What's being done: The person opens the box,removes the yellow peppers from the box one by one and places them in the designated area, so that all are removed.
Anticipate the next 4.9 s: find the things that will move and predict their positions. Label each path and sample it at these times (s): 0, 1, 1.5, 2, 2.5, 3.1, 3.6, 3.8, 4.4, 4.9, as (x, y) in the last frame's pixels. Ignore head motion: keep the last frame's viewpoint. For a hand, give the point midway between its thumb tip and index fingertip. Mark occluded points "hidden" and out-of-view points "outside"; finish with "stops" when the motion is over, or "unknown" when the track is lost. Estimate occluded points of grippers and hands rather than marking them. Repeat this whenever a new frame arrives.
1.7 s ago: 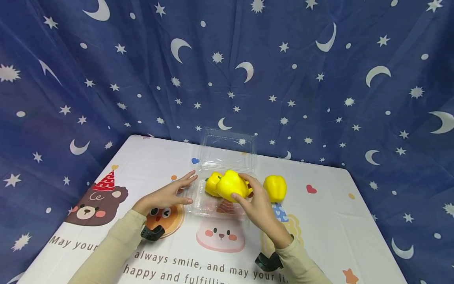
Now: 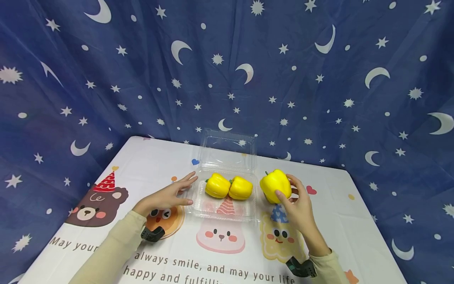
yellow bell pepper: (275, 187) (299, 187) (302, 190) (297, 193) stops
right hand: (280, 183) (305, 183) (307, 187) (303, 190) (301, 189) (303, 189) (309, 185) (309, 183) (291, 180) (271, 182)

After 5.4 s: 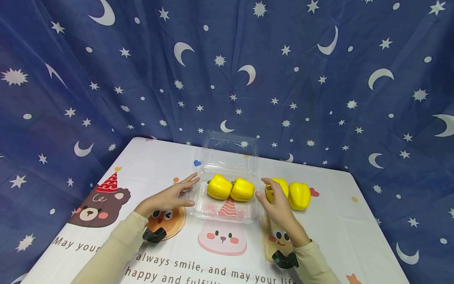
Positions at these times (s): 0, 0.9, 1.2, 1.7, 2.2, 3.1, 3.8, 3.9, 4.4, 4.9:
yellow bell pepper: (243, 190) (242, 190) (241, 190) (241, 189) (242, 188) (250, 187) (263, 186) (265, 186) (275, 186) (285, 186)
right hand: (258, 186) (241, 186) (239, 187) (238, 187) (239, 186) (247, 185) (260, 184) (263, 183) (273, 183) (283, 182)

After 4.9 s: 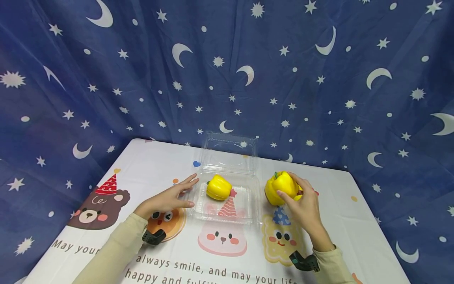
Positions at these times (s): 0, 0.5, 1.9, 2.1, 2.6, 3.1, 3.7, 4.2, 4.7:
yellow bell pepper: (284, 186) (293, 187) (321, 191) (322, 192) (325, 193) (325, 195) stops
right hand: (283, 182) (292, 184) (322, 185) (324, 185) (328, 187) (329, 188) (333, 190) stops

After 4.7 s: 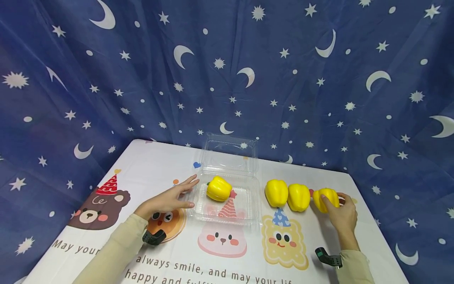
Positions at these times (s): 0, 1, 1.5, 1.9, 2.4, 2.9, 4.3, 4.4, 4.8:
right hand: (331, 195) (328, 195) (327, 194) (324, 194) (323, 194) (325, 193) (292, 182) (287, 183) (269, 187)

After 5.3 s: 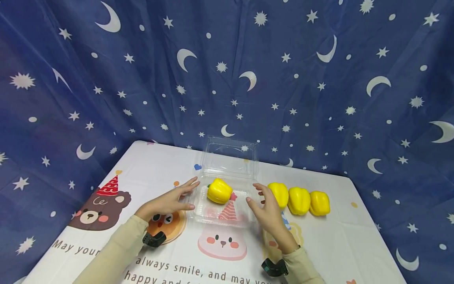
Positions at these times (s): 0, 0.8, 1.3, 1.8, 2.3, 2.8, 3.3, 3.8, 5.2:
yellow bell pepper: (219, 191) (219, 191) (219, 191) (219, 191) (219, 191) (222, 190) (226, 187) (231, 186) (247, 188)
right hand: (249, 192) (224, 191) (222, 189) (222, 189) (222, 189) (225, 188) (229, 185) (234, 184) (251, 187)

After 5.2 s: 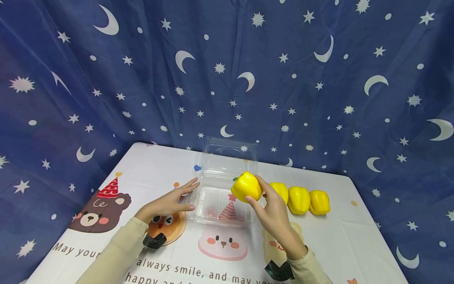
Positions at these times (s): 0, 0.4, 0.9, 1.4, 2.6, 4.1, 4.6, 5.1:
yellow bell pepper: (247, 188) (252, 189) (262, 191) (274, 195) (302, 200) (338, 198) (344, 200) (345, 202)
right hand: (250, 187) (255, 189) (266, 192) (278, 196) (307, 198) (343, 196) (351, 199) (353, 201)

